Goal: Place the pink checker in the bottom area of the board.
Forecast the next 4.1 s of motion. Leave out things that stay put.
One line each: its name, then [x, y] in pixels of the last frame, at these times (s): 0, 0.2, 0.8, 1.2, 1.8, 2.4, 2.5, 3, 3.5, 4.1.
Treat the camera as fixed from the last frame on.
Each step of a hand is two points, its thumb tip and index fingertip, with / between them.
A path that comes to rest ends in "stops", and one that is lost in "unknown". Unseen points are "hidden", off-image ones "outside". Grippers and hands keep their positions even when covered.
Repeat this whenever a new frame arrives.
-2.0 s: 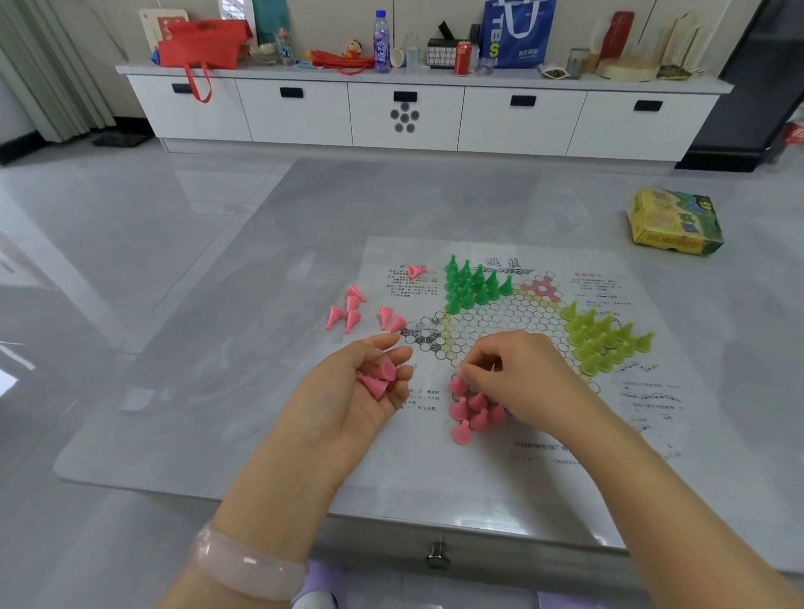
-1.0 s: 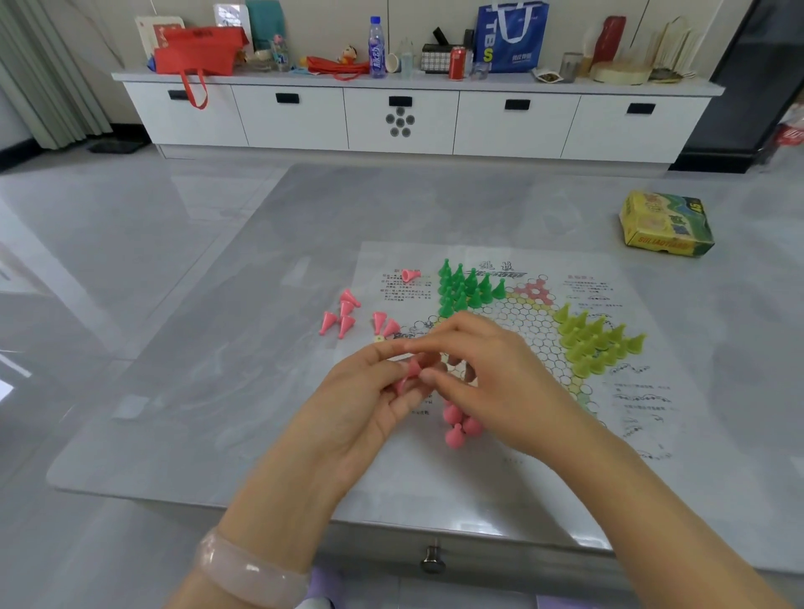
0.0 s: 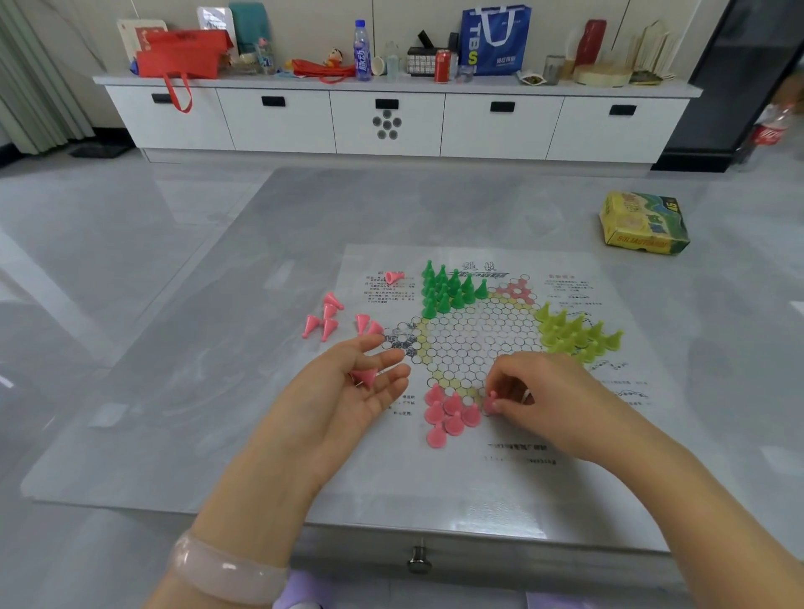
pink cone checker: [366, 375] [367, 377] [289, 360] [235, 349] [272, 359] [226, 385] [240, 389] [316, 367] [369, 393] [424, 427]
pink cone checker: [362, 323] [362, 323] [362, 323] [362, 323] [332, 295] [212, 382] [228, 387] [304, 366] [371, 378] [419, 389]
left hand: [385, 364]/[397, 339] [384, 365]/[398, 336] [320, 317]/[327, 311] [244, 321]/[256, 305] [282, 331]/[294, 320] [220, 365]/[215, 351] [230, 371]/[228, 357] [294, 333]/[306, 318] [371, 337]/[399, 351] [410, 357]/[453, 376]
right hand: [494, 399]/[484, 403] [486, 401]/[479, 404] [442, 354]/[420, 333] [362, 331]/[309, 287] [330, 305]/[319, 300] [278, 368]/[269, 347] [284, 349]/[275, 347] [259, 334]/[249, 327] [367, 367]/[357, 362] [414, 381]/[413, 383]

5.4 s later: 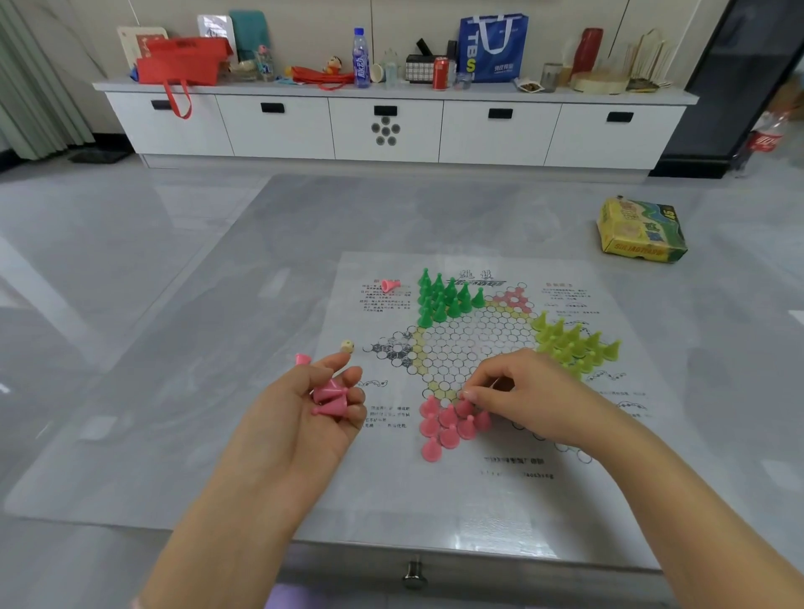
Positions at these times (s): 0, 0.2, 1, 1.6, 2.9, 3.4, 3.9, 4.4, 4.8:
pink cone checker: [333, 407] [334, 406] [378, 439] [357, 424] [355, 413] hidden hidden hidden hidden
pink cone checker: [328, 393] [329, 393] [385, 390] [456, 344] [447, 398] stops
pink cone checker: hidden hidden hidden hidden hidden hidden [276, 468] [275, 434] [313, 434]
left hand: [347, 369]/[357, 353] [345, 368]/[362, 354] [400, 409]/[402, 357] [375, 385]/[390, 357] [368, 341]/[377, 374] [391, 347]/[388, 387] [299, 465]/[261, 455] [289, 410]/[262, 445] [316, 390]/[303, 445]
right hand: [460, 390]/[457, 404] [461, 386]/[457, 401] [382, 384]/[372, 393] [458, 326]/[451, 342] [431, 342]/[419, 354] [396, 344]/[391, 366] [446, 365]/[437, 372] [437, 382]/[427, 390] [436, 357]/[431, 374]

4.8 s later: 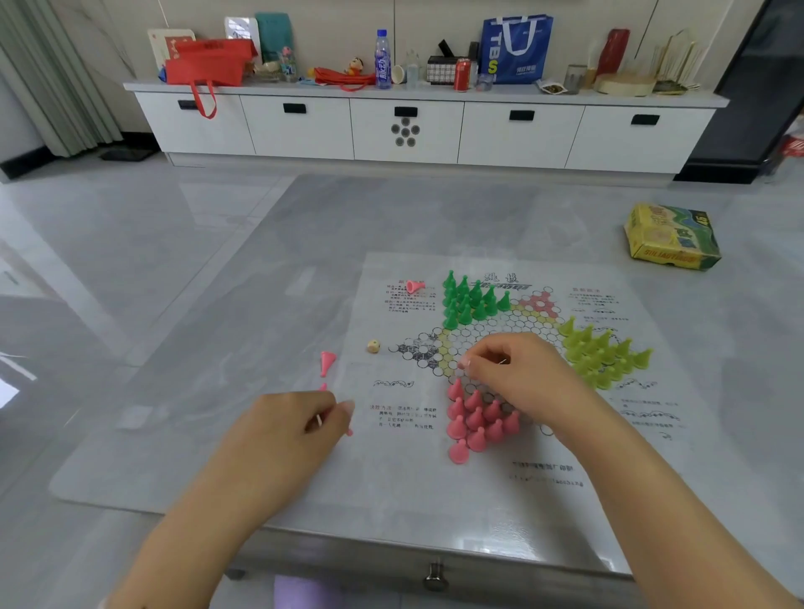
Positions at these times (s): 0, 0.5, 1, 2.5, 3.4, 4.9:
pink cone checker: [347, 431] [424, 377] [538, 372] [528, 417] stops
pink cone checker: [324, 388] [324, 388] [324, 396] [455, 382] [522, 342] [509, 402]
pink cone checker: [327, 363] [327, 363] [327, 363] [327, 363] [327, 363] [383, 373]
left hand: [347, 388]/[334, 441] [415, 347]/[440, 409] [348, 386]/[345, 355] [435, 379]/[441, 385] [321, 360]/[329, 327] [372, 359]/[378, 374]
right hand: [464, 359]/[459, 376] [427, 374]/[424, 373] [533, 367]/[532, 368] [507, 367]/[494, 370] [520, 333]/[517, 332] [506, 382]/[502, 398]

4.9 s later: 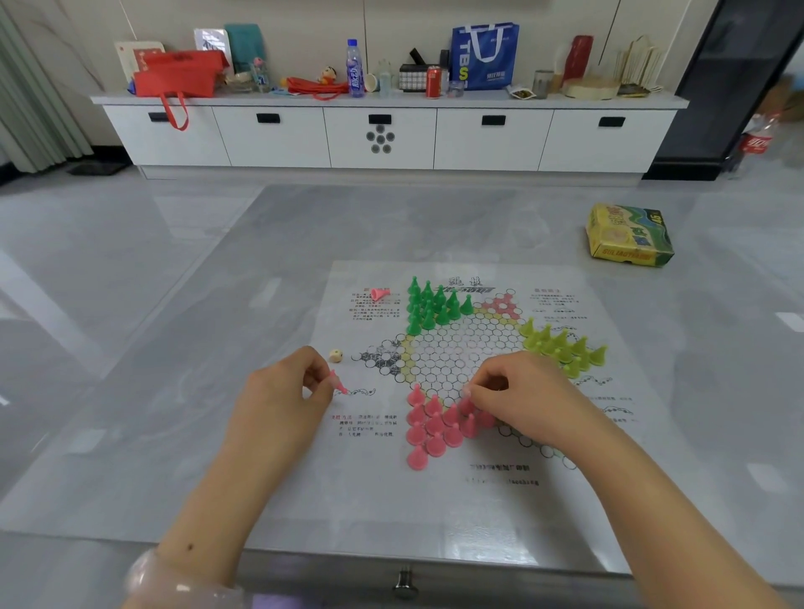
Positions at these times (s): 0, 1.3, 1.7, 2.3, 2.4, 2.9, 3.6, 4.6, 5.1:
pink cone checker: hidden hidden hidden hidden hidden [348, 386] [427, 328] [434, 387] [431, 389]
pink cone checker: [337, 383] [403, 367] [457, 395] [447, 397] stops
left hand: [329, 370]/[335, 384] [385, 361]/[396, 373] [353, 354]/[377, 361] [350, 353]/[378, 358] [348, 353]/[377, 359] [354, 374]/[374, 351] [346, 356]/[363, 343] [341, 425]/[326, 372] [341, 420]/[326, 367]
right hand: [464, 386]/[460, 402] [411, 347]/[405, 363] [456, 378]/[452, 394] [446, 382]/[440, 395] [446, 381]/[440, 395] [438, 343]/[434, 365] [419, 332]/[417, 332] [431, 370]/[429, 382] [430, 351]/[428, 366]

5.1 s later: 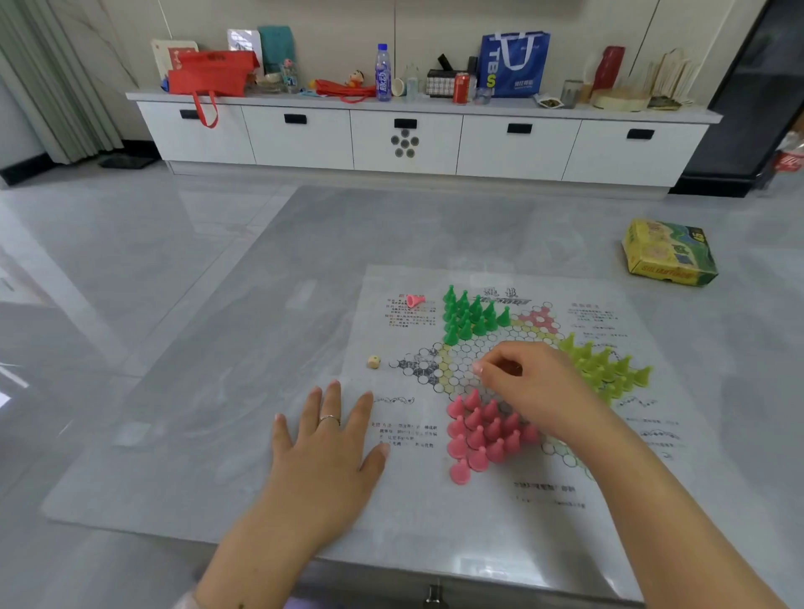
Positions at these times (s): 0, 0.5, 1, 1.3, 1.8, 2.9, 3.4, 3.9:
pink cone checker: [415, 300] [399, 298] [462, 336] [473, 373] [461, 387] hidden hidden hidden
small cream die: [373, 362] [373, 362] [373, 362] [373, 362] hidden hidden [528, 364] [530, 365]
left hand: [383, 428]/[366, 373] [340, 354]/[346, 323] [388, 365]/[395, 333] [369, 382]/[383, 363] [375, 368]/[394, 362] [470, 374]/[454, 370] [454, 365]/[471, 358] [453, 360]/[470, 356]
right hand: [475, 363]/[472, 378] [420, 291]/[403, 289] [451, 334]/[461, 332] [468, 363]/[458, 370] [458, 368]/[446, 381] [471, 384]/[464, 380] [524, 356]/[520, 355] [553, 327]/[529, 322]

